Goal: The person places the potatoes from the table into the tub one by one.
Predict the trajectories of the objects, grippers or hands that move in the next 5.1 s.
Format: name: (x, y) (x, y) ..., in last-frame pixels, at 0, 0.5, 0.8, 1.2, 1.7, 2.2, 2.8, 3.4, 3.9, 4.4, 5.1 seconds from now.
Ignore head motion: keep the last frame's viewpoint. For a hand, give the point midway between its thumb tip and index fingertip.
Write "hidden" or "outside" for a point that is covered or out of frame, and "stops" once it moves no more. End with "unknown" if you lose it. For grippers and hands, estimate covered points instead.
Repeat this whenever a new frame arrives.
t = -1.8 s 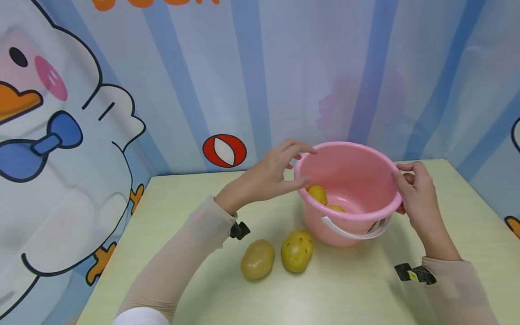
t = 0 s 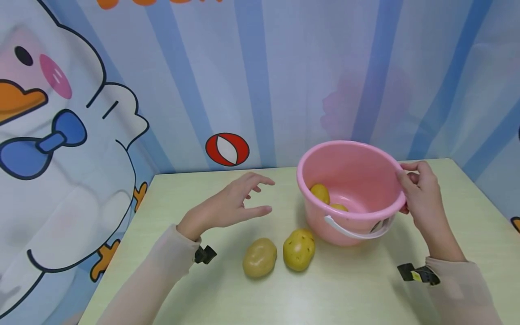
smooth tan potato: (260, 258) (260, 258) (260, 258) (260, 258) (261, 258) (262, 257) (262, 257) (261, 253) (259, 243) (258, 233) (264, 215)
left hand: (272, 194) (267, 215) (267, 229) (268, 239) (267, 247) (269, 248) (269, 250) (267, 246) (264, 237) (263, 227) (268, 210)

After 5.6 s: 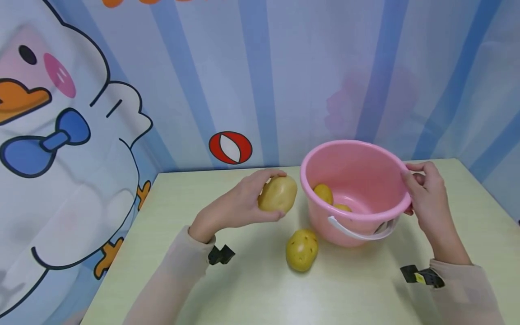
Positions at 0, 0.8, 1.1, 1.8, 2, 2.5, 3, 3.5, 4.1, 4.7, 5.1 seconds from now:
smooth tan potato: (278, 196) (291, 179) (299, 175) (315, 168) (320, 165) (330, 162) (344, 162) (352, 165) (357, 167) (362, 211) (362, 211)
left hand: (282, 192) (296, 177) (302, 173) (317, 167) (322, 164) (332, 159) (345, 160) (352, 164) (356, 165) (351, 167) (348, 169)

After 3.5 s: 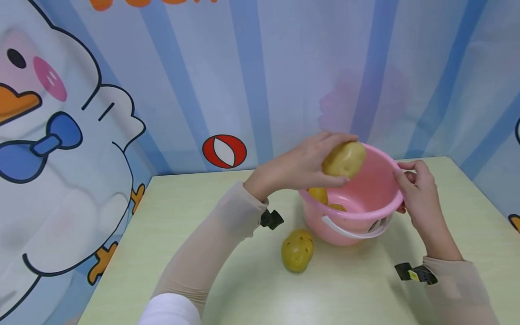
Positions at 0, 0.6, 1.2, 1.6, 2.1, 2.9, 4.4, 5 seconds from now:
smooth tan potato: (344, 161) (349, 162) (356, 205) stops
left hand: (344, 160) (348, 160) (344, 163) (341, 165) (337, 166) (325, 164) (288, 170) (283, 175)

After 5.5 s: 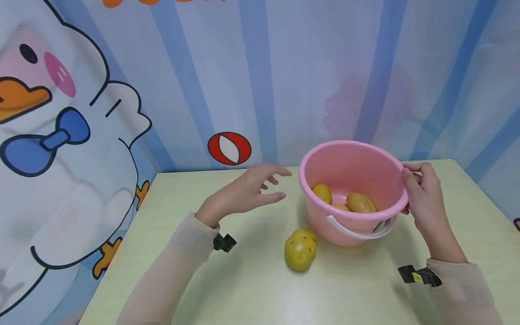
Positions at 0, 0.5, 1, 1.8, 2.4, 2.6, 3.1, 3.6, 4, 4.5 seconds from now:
yellow potato with dark spots: (301, 249) (301, 249) (301, 249) (301, 249) (303, 249) (303, 250) (303, 249) (303, 248) (300, 237) (292, 224)
left hand: (285, 184) (288, 199) (294, 214) (306, 231) (307, 238) (308, 240) (308, 240) (307, 238) (304, 230) (297, 218)

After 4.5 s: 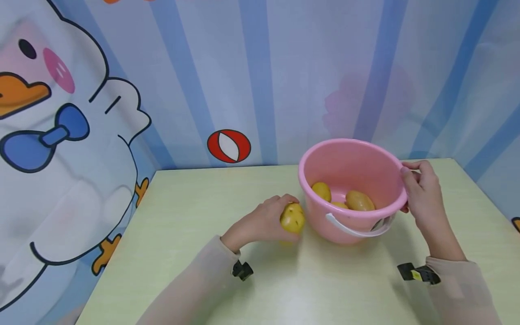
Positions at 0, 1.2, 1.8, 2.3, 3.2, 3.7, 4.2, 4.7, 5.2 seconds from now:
yellow potato with dark spots: (291, 222) (286, 187) (286, 178) (291, 173) (307, 166) (319, 162) (330, 160) (339, 190) (339, 190)
left hand: (296, 216) (291, 183) (292, 174) (296, 170) (312, 164) (324, 159) (333, 156) (336, 157) (333, 160)

